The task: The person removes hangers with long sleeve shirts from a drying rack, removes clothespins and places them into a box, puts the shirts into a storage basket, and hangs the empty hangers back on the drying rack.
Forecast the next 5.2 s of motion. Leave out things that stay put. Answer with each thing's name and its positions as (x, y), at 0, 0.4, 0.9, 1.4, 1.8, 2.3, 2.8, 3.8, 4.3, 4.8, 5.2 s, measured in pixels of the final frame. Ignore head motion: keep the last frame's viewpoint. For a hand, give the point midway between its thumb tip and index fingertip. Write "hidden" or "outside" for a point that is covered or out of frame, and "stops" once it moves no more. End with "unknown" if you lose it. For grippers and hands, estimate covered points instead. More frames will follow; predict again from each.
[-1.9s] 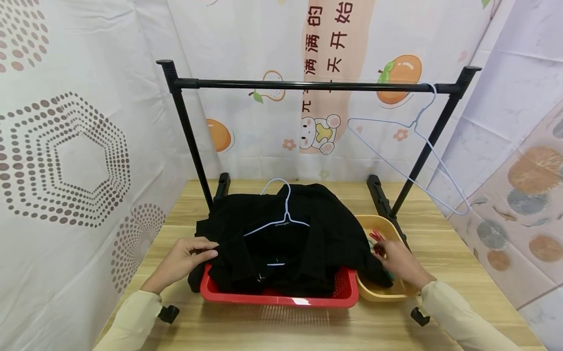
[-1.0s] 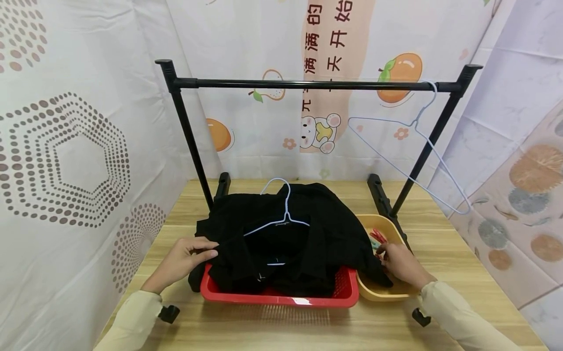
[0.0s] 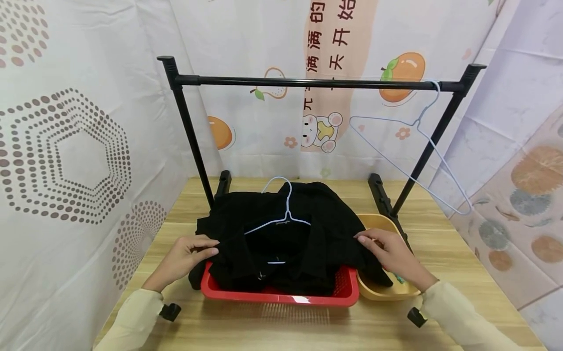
light blue wire hanger: (287, 224) (287, 224) (282, 219) (273, 213) (256, 218) (244, 219) (236, 220) (229, 220) stops
left hand: (214, 251) (213, 250) (211, 240) (220, 230) (229, 225) (232, 223) (226, 225) (221, 227) (220, 226) (217, 226) (221, 224)
right hand: (359, 242) (353, 248) (351, 239) (343, 233) (330, 231) (317, 233) (317, 231) (318, 231) (325, 231) (327, 221) (317, 229)

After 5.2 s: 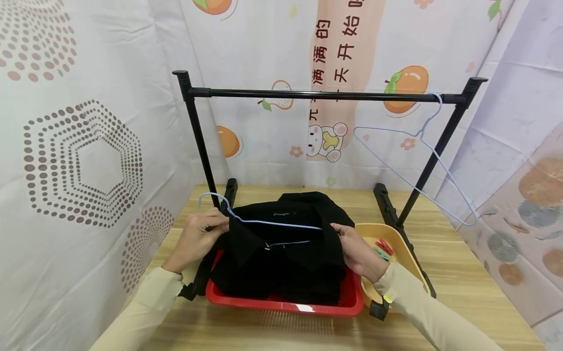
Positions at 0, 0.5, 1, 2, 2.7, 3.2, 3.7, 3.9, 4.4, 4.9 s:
light blue wire hanger: (236, 222) (233, 222) (239, 223) (238, 225) (241, 224) (245, 225) (261, 223) (270, 221) (294, 217) (312, 214)
left hand: (227, 229) (224, 228) (229, 229) (228, 231) (229, 230) (233, 229) (235, 230) (236, 232) (235, 234) (237, 240)
right hand: (321, 236) (327, 229) (317, 233) (320, 239) (317, 237) (317, 235) (335, 231) (343, 230) (364, 226) (380, 225)

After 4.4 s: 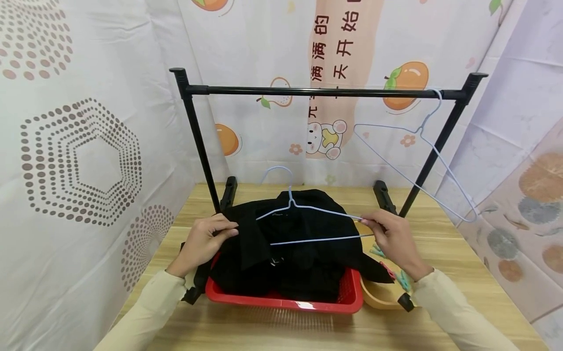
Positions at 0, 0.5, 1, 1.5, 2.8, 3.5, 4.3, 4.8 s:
light blue wire hanger: (293, 214) (310, 212) (317, 211) (330, 204) (337, 197) (340, 191) (380, 151) (395, 142)
left hand: (234, 232) (236, 238) (237, 242) (234, 249) (219, 249) (213, 263) stops
right hand: (363, 224) (379, 222) (388, 220) (400, 219) (404, 218) (408, 215) (440, 192) (452, 184)

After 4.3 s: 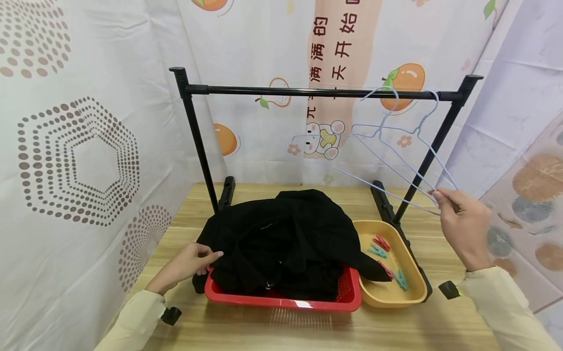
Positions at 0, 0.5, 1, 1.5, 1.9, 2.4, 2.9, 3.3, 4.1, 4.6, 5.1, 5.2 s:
light blue wire hanger: (378, 151) (393, 142) stops
left hand: (212, 262) (212, 262) (212, 262) (210, 262) (202, 255) (202, 257) (201, 261) (196, 256) (244, 267) (234, 247) (239, 212) (240, 213)
right hand: (437, 192) (449, 184) (445, 188) (423, 209) (376, 244) (358, 266) (354, 261) (354, 262) (307, 257) (317, 247) (331, 210) (330, 213)

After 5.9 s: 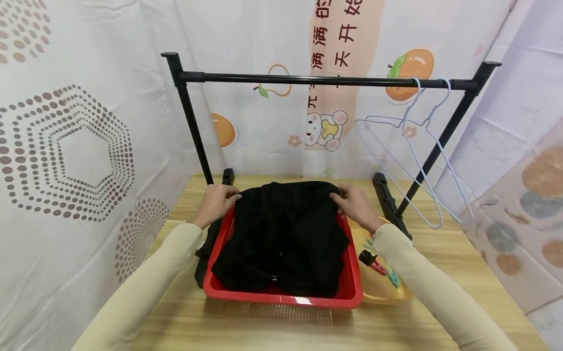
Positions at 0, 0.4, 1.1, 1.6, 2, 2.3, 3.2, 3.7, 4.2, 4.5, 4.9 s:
black long sleeve shirt: (282, 238) (283, 238) (286, 246) (283, 243) (283, 243) (283, 243) (283, 250) (282, 251) (285, 257) stops
left hand: (238, 196) (236, 211) (236, 272) (235, 215) (242, 204) (235, 201) (231, 272) (240, 258) (262, 266) (255, 274) (255, 277)
right hand: (331, 198) (327, 218) (324, 272) (331, 215) (325, 213) (327, 210) (327, 277) (324, 292) (325, 292) (325, 294) (322, 296)

